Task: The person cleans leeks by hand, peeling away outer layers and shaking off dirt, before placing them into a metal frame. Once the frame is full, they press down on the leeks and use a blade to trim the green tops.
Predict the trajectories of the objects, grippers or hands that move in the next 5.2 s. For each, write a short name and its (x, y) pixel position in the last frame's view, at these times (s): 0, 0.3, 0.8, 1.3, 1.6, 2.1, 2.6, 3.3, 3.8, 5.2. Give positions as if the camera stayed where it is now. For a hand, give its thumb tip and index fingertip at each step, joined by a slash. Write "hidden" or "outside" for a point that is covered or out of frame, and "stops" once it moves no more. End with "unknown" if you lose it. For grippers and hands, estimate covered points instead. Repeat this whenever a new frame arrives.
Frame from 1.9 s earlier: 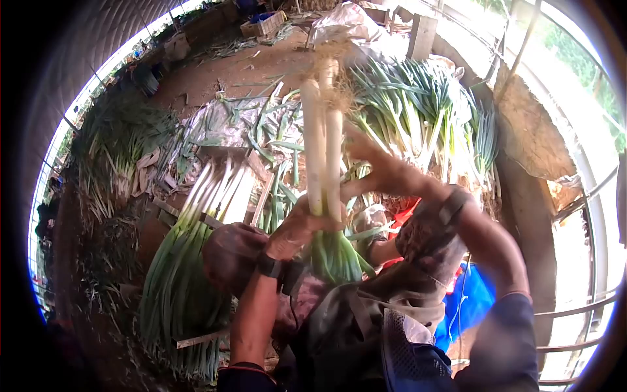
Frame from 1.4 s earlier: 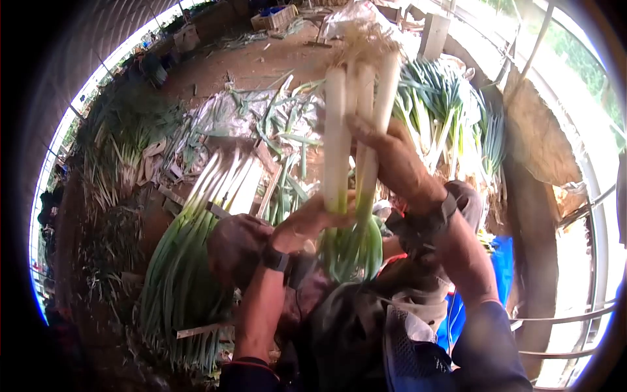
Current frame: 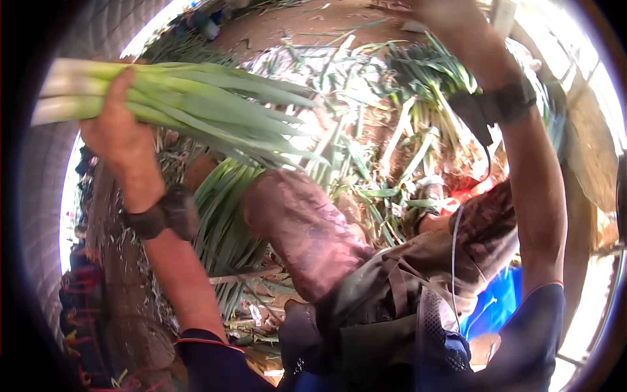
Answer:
bunch of leeks: (132, 93) (67, 148) (222, 160) (241, 149) stops
bunch of leeks: hidden hidden hidden hidden hidden (439, 96) (442, 105) (405, 91) (393, 95) (432, 84)
left hand: (130, 64)/(112, 58) (71, 141)/(61, 135) (221, 160)/(217, 150) (247, 159)/(245, 140) (256, 161)/(247, 144) (255, 158)/(245, 143) (255, 156)/(247, 142) (255, 157)/(245, 144) (255, 156)/(246, 143) (241, 161)/(242, 129)
right hand: outside (383, 91)/(377, 82) (348, 147)/(349, 136) (262, 141)/(267, 136) (267, 135)/(269, 127) (454, 134)/(461, 121) (456, 131)/(459, 134) (392, 126)/(394, 130) (423, 118)/(425, 118) (478, 76)/(478, 76)

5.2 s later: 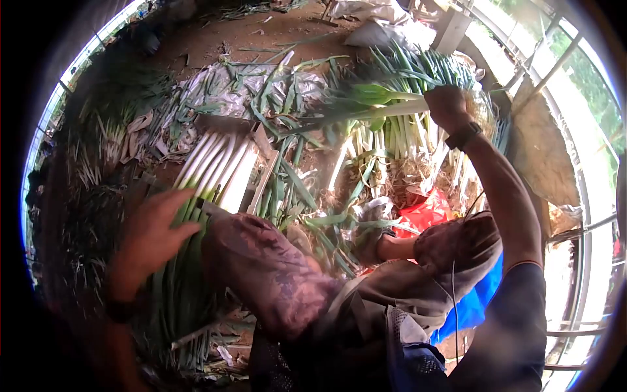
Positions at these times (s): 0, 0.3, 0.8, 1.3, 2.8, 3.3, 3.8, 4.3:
bunch of leeks: (382, 110) (378, 145) (427, 222) (385, 153) (185, 164) (177, 143) (377, 158) (384, 179)
left hand: (191, 224)/(187, 185) (378, 190)/(367, 136) (438, 229)/(444, 207) (427, 193)/(422, 168) (163, 210)/(200, 109) (183, 147)/(192, 104) (410, 170)/(405, 160) (411, 193)/(409, 189)
right hand: (434, 102)/(433, 103) (458, 120)/(460, 122) (531, 168)/(534, 161) (440, 172)/(417, 139) (408, 126)/(408, 130) (467, 105)/(466, 110) (399, 140)/(375, 122) (412, 138)/(394, 100)

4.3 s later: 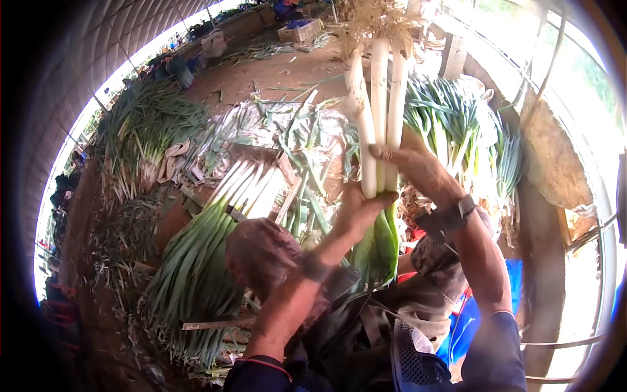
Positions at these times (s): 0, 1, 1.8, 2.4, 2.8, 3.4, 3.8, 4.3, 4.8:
bunch of leeks: (377, 186) (364, 195) (386, 182) (195, 155) (90, 260) (146, 245) (185, 212) (203, 207) (203, 200)
left hand: (393, 191)/(392, 189) (381, 198)/(378, 196) (398, 224)/(401, 196) (204, 88)/(214, 82) (88, 270)/(80, 259) (146, 244)/(142, 239) (182, 216)/(179, 215) (198, 212)/(196, 212) (201, 212)/(194, 208)
right hand: (375, 140)/(370, 119) (406, 160)/(404, 133) (378, 127)/(356, 116) (158, 15)/outside (299, 157)/(292, 155) (198, 224)/(188, 210) (209, 230)/(197, 222) (206, 226)/(198, 221) (218, 192)/(214, 176)

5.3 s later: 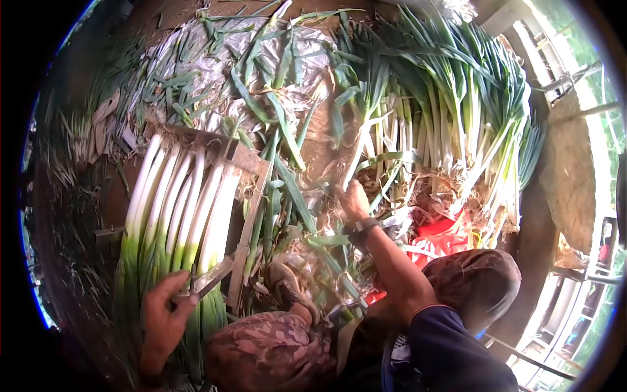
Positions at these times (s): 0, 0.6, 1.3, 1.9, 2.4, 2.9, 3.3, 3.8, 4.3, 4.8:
bunch of leeks: (366, 125) (353, 96) (364, 92) (395, 114) (390, 110) (384, 114) (401, 119) (399, 129) (442, 164) (456, 331)
left hand: (190, 295)/(183, 273) (198, 282)/(194, 259) (198, 280)/(195, 258) (197, 277)/(195, 259) (197, 276)/(195, 260) (196, 276)/(194, 260) (196, 275)/(194, 257) (195, 271)/(192, 252) (149, 338)/(136, 318) outside
right hand: (335, 183)/(348, 186) (354, 151)/(360, 136) (396, 143)/(397, 140) (402, 160)/(400, 157) (396, 157)/(401, 159) (381, 159)/(385, 162) (408, 166)/(409, 172) (448, 163)/(449, 158) (499, 175)/(496, 172) (554, 316)/(556, 316)

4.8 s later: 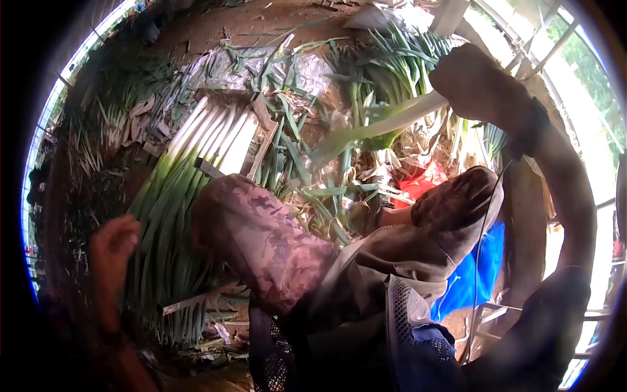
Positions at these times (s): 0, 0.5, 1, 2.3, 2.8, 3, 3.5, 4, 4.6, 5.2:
bunch of leeks: (382, 127) (383, 207) (324, 178) (305, 183) (335, 174) (343, 178) (365, 116) outside (76, 259) (173, 167)
left hand: (132, 238)/(129, 217) (396, 215)/(401, 149) (336, 181)/(350, 144) (318, 181)/(328, 158) (354, 183)/(361, 152) (367, 174)/(367, 134) (400, 122)/(329, 50) unknown
right hand: (448, 86)/(447, 83) (469, 137)/(456, 136) (406, 40)/(415, 1) (453, 23)/(461, 30) (348, 133)/(325, 95) (348, 88)/(311, 73) (403, 4)/outside unknown

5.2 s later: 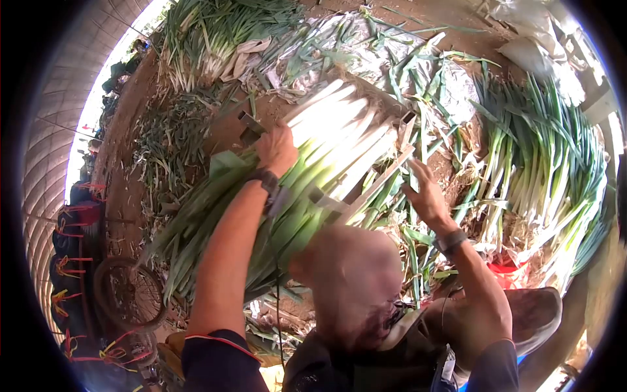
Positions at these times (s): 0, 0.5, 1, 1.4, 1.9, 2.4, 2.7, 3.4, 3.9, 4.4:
bunch of leeks: hidden hidden (511, 161) (517, 170) (506, 161) (516, 160) (507, 162) (488, 156) (495, 180) (537, 178)
left hand: (285, 140)/(281, 127) (278, 176)/(281, 145) (277, 166)/(286, 137) (283, 165)/(285, 137) (281, 166)/(287, 136) (283, 165)/(290, 135) unknown
right hand: (403, 184)/(411, 160) (315, 142)/(316, 118) (485, 196)/(485, 197) (507, 199)/(508, 203) (487, 187)/(487, 191) (514, 183)/(511, 182) (495, 191)/(496, 189) (471, 182)/(484, 183) (483, 220)/(479, 217) (538, 235)/(536, 206)

